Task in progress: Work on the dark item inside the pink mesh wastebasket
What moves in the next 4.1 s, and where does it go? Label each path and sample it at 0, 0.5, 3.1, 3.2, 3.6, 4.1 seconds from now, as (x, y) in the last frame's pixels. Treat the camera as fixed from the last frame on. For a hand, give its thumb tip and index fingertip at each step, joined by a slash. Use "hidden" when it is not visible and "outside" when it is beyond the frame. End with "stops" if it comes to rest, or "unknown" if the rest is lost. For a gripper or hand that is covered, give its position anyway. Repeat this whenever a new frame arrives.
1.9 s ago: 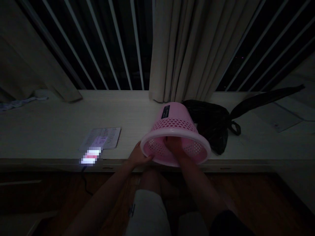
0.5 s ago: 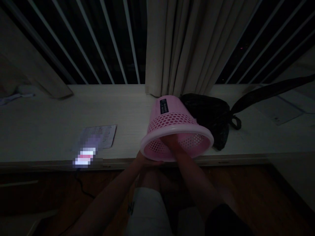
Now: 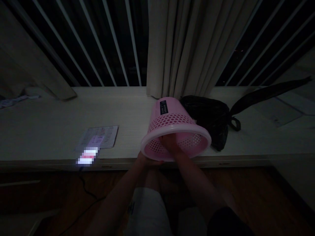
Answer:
right hand: (160, 134)/(161, 129) (160, 138)/(160, 133) (160, 142)/(160, 137) (159, 141)/(160, 138) (160, 143)/(158, 137) (164, 140)/(163, 135)

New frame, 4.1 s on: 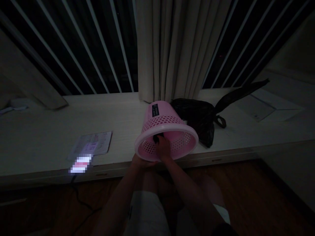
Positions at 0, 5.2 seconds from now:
right hand: (158, 143)/(157, 138) (156, 146)/(155, 145)

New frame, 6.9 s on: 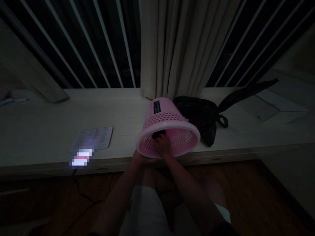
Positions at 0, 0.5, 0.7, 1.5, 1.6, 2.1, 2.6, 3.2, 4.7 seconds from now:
right hand: (157, 141)/(155, 141) (157, 142)/(155, 141) (158, 141)/(156, 141) (159, 140)/(158, 136) (158, 140)/(157, 135) (155, 142)/(155, 137) (156, 141)/(155, 137) (157, 139)/(156, 137) (155, 141)/(156, 134)

